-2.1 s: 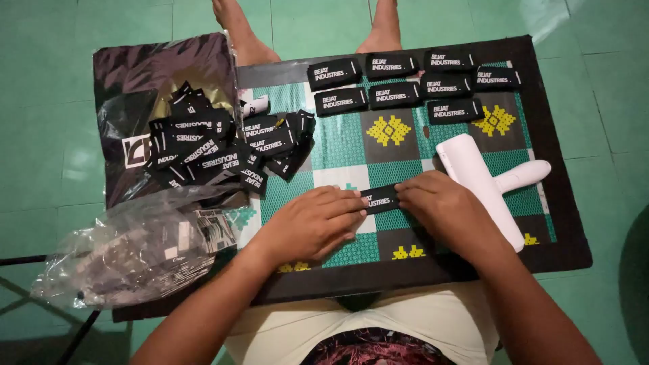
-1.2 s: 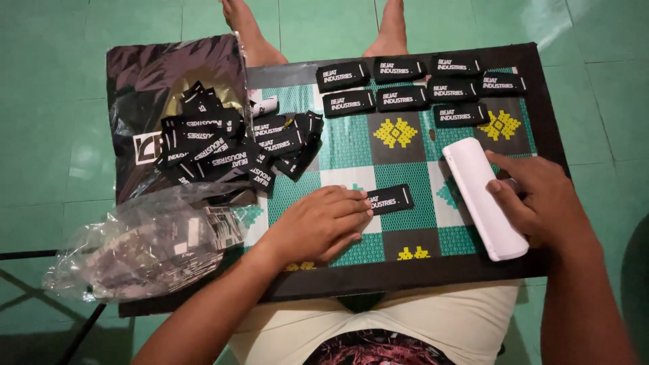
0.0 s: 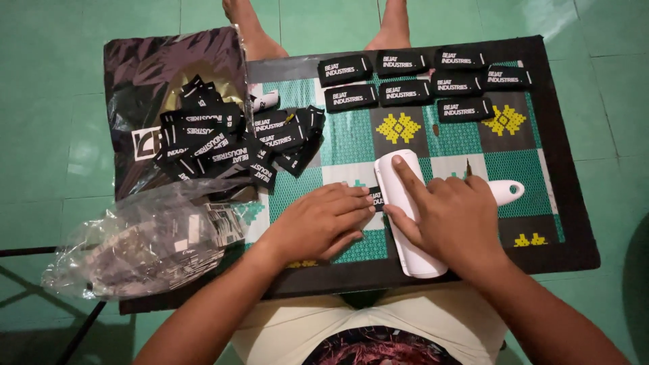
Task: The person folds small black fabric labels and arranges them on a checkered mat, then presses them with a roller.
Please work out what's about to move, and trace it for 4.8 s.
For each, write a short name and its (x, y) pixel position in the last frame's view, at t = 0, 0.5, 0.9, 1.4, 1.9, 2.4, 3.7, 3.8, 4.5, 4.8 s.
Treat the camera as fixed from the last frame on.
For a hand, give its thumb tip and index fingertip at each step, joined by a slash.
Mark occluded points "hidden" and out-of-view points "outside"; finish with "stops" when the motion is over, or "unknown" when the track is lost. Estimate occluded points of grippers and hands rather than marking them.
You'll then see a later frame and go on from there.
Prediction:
white lint roller: (416, 212) (427, 210) (458, 204) (409, 211) (419, 210) (439, 207) (433, 209) (435, 209) (424, 213) (414, 217)
right hand: (388, 205)/(395, 158) (402, 203)/(402, 157) (434, 201)/(443, 145) (389, 202)/(393, 157) (393, 204)/(394, 160) (414, 203)/(421, 155) (407, 202)/(410, 158) (412, 200)/(414, 158) (404, 208)/(414, 151) (392, 210)/(393, 164)

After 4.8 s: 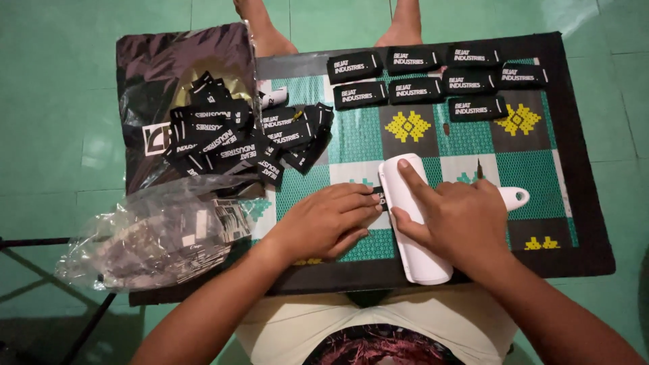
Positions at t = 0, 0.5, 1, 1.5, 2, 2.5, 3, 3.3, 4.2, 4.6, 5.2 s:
white lint roller: (420, 217) (440, 213) (481, 201) (423, 208) (432, 207) (484, 197) (423, 209) (424, 210) (439, 209) (475, 203) (423, 223)
left hand: (367, 232)/(380, 210) (367, 231)/(382, 210) (366, 232)/(381, 211) (367, 234)/(381, 208) (364, 248)/(383, 211) (365, 247)/(382, 211) stops
right hand: (397, 210)/(399, 163) (415, 205)/(417, 163) (463, 195)/(480, 137) (404, 201)/(404, 153) (406, 203)/(409, 155) (463, 192)/(480, 137) (396, 206)/(396, 161) (398, 204)/(396, 163) (413, 204)/(419, 160) (450, 198)/(460, 145) (402, 215)/(406, 168)

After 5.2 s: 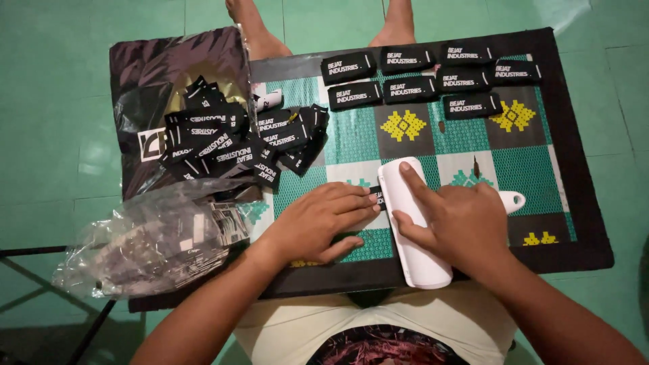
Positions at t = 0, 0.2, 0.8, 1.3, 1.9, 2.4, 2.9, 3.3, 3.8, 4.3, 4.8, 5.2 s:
white lint roller: (420, 221) (421, 219) (432, 219) (441, 218) (462, 213) (420, 218) (426, 217) (429, 217) (436, 217) (482, 210) (424, 220) (436, 216)
right hand: (399, 213)/(402, 167) (397, 212)/(395, 169) (406, 212)/(405, 168) (417, 209)/(419, 166) (441, 210)/(454, 153) (396, 213)/(394, 167) (400, 211)/(400, 167) (403, 210)/(403, 169) (411, 210)/(411, 166) (459, 204)/(472, 152) (402, 215)/(403, 166) (412, 210)/(412, 165)

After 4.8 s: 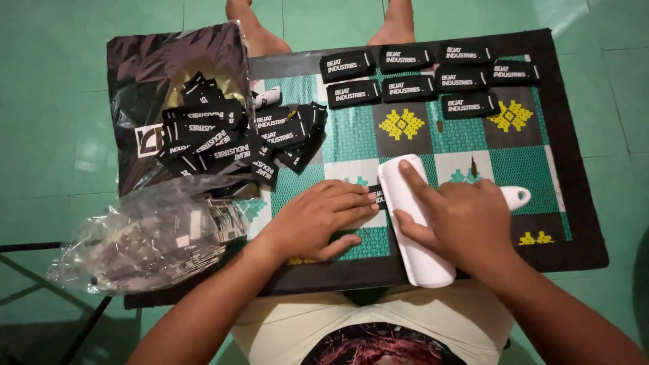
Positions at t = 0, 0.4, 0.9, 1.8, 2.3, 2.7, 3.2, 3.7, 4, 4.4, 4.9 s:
white lint roller: (422, 219) (434, 215) (488, 209) (419, 214) (454, 208) (494, 202) stops
black fabric label stack with white lettering: (378, 197) (378, 197) (378, 197) (378, 197) (378, 197) (378, 197) (400, 194) (395, 196) (394, 197) stops
right hand: (400, 214)/(402, 165) (410, 209)/(411, 164) (464, 201)/(484, 150) (393, 209)/(392, 165) (427, 204)/(436, 153) (480, 200)/(485, 143) (414, 195)/(412, 192) (416, 199)/(407, 191) (411, 200)/(404, 188) (407, 202)/(401, 178) (407, 201)/(400, 172)

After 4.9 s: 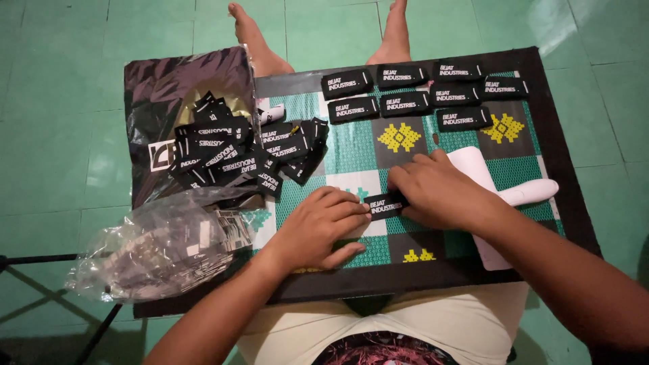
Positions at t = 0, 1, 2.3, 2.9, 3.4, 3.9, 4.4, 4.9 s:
black fabric label stack with white lettering: (388, 206) (392, 201) (409, 132) stops
left hand: (369, 248)/(367, 221) (359, 235)/(363, 203) (394, 137)/(389, 124) (394, 148)/(390, 134) (394, 144)/(387, 136) (394, 142)/(387, 135) (394, 140)/(387, 138) (389, 144)/(391, 148)
right hand: (407, 211)/(399, 183) (405, 200)/(401, 197) (419, 132)/(418, 122) (435, 145)/(428, 116) (434, 142)/(433, 121) (434, 136)/(434, 118) stops

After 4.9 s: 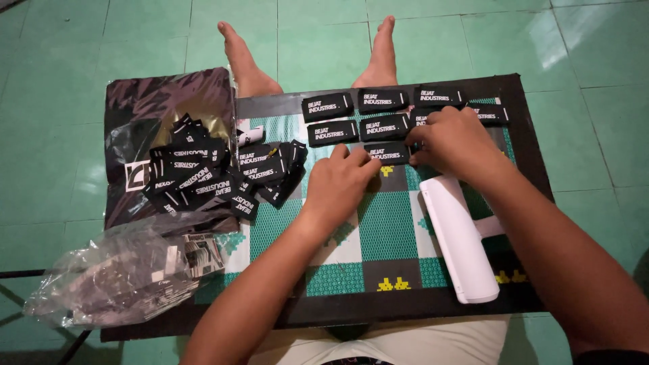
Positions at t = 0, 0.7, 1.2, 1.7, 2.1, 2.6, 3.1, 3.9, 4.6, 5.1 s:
black fabric label with white back: hidden hidden hidden hidden hidden hidden (337, 200) (349, 204) (363, 228) (374, 221)
black fabric label with white lettering: hidden hidden hidden hidden hidden hidden (333, 198) (345, 204) (330, 229) (329, 235)
left hand: (366, 167)/(369, 171) (372, 200)/(372, 165) (377, 209)/(371, 162) (267, 168)/(268, 121) (232, 155)/(218, 125) (237, 148)/(230, 128) (328, 188)/(337, 182) (339, 200)/(342, 195) (323, 226)/(324, 218) (353, 226)/(361, 186)
right hand: (416, 156)/(415, 141) (417, 151)/(415, 142) (417, 153)/(416, 140) (345, 164)/(339, 152) (295, 166)/(295, 166) (294, 167)/(291, 172) (357, 196)/(350, 183) (355, 216)/(372, 179) (372, 237)/(370, 219) (398, 227)/(393, 213)

